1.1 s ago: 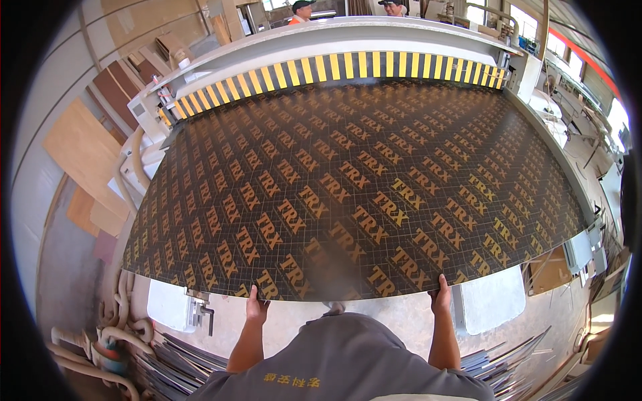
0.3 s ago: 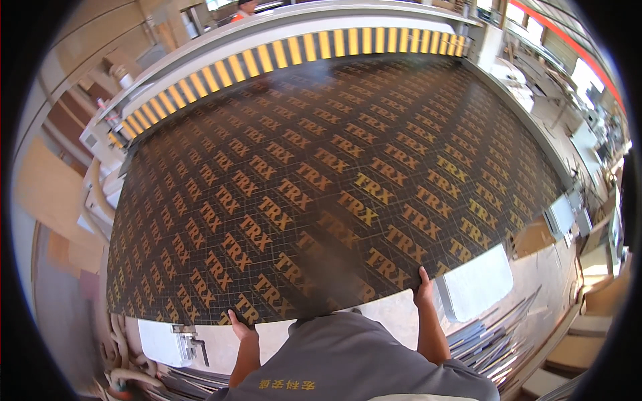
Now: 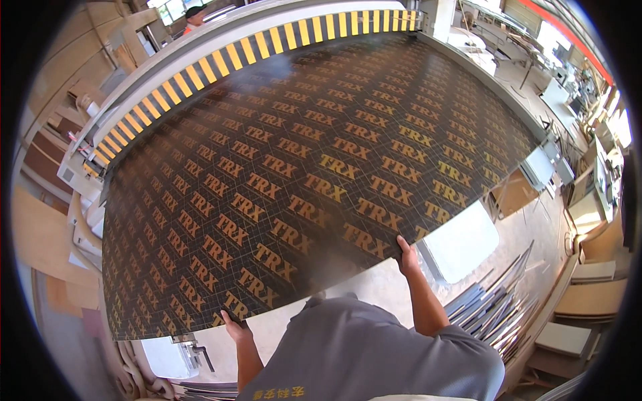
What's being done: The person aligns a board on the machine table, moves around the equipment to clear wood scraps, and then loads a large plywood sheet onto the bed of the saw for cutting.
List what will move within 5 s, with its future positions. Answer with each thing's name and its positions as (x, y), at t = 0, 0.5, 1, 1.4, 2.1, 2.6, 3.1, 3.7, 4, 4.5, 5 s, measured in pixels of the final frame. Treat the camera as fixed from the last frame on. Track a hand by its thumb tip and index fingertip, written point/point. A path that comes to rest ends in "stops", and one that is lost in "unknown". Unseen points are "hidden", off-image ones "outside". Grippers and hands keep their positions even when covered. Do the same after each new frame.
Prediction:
large dark TRX-printed plywood sheet: (293, 148) (278, 163) (243, 176) (245, 175) (246, 173) (244, 178) (244, 182) (243, 176) (244, 176) (265, 160) (288, 146)

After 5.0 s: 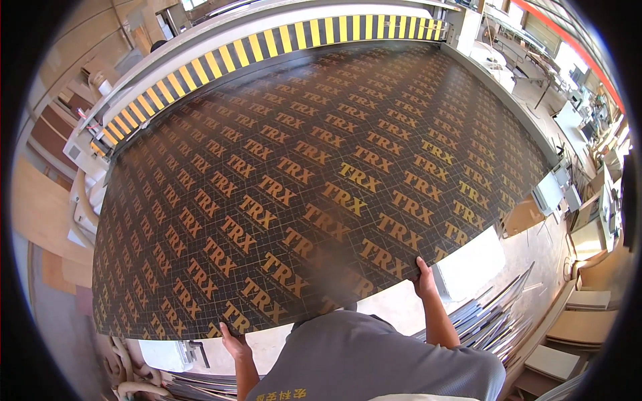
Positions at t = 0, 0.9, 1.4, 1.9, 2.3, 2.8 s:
large dark TRX-printed plywood sheet: (306, 148) (311, 151) (265, 204) (317, 141) (344, 147) (373, 175)
left hand: (221, 322)/(228, 318) (219, 324)/(227, 320) (240, 315)/(237, 316) (246, 307)/(231, 304) (282, 297)/(266, 286) (333, 295)/(322, 273)
right hand: (420, 256)/(413, 257) (419, 259)/(413, 254) (421, 260)/(420, 276) (424, 256)/(430, 244) (421, 245)/(428, 232) (441, 267)/(454, 250)

